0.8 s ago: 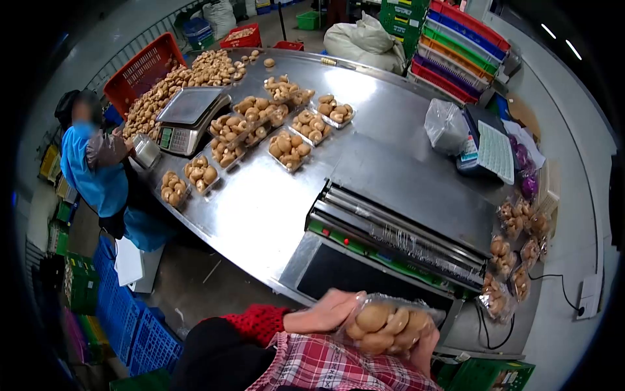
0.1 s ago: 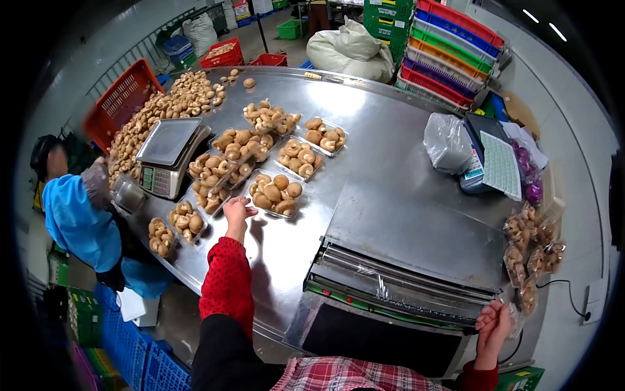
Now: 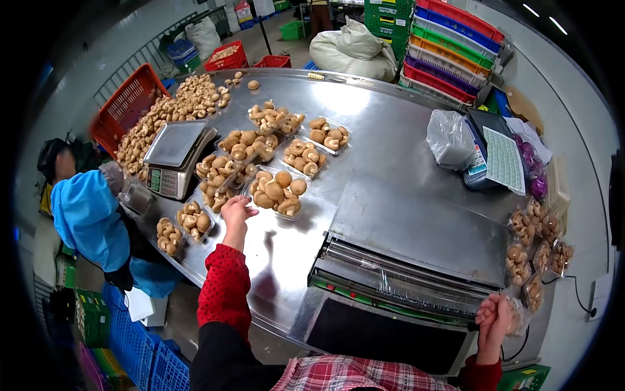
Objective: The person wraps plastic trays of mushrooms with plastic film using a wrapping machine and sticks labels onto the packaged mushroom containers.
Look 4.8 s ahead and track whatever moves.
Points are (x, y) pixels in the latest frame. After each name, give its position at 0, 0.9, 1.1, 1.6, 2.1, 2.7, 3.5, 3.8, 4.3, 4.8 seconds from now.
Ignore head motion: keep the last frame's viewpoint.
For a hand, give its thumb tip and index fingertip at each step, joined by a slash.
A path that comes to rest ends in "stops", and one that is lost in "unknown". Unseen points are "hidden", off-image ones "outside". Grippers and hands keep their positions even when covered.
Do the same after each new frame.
plastic tray of mushrooms: (277, 192) (453, 242) (453, 242) (453, 242) (423, 352) (413, 341) (383, 386) (538, 289) (549, 211) (549, 211)
plastic tray of mushrooms: (214, 170) (214, 170) (214, 170) (214, 170) (214, 170) (214, 170) (214, 170) (214, 170) (218, 184) (417, 229)
clear plastic wrapping film: (405, 283) (434, 294) (441, 297) (448, 229) (425, 342) (407, 332) (410, 289) stops
left hand: (246, 199)/(247, 196) (397, 280)/(372, 282) (402, 290)/(389, 298) (445, 205)/(438, 211) (409, 336)/(403, 333) (340, 326)/(339, 339) (379, 360)/(380, 349) (216, 194)/(222, 197) (207, 204)/(206, 199) (391, 200)/(391, 203)
right hand: (507, 296)/(495, 296) (493, 301)/(495, 307) (491, 312)/(490, 322) (483, 222)/(479, 220) (463, 342)/(454, 333) (463, 351)/(458, 356) (428, 380)/(414, 370) (521, 325)/(510, 311) (516, 307)/(502, 303) (481, 244)/(474, 239)

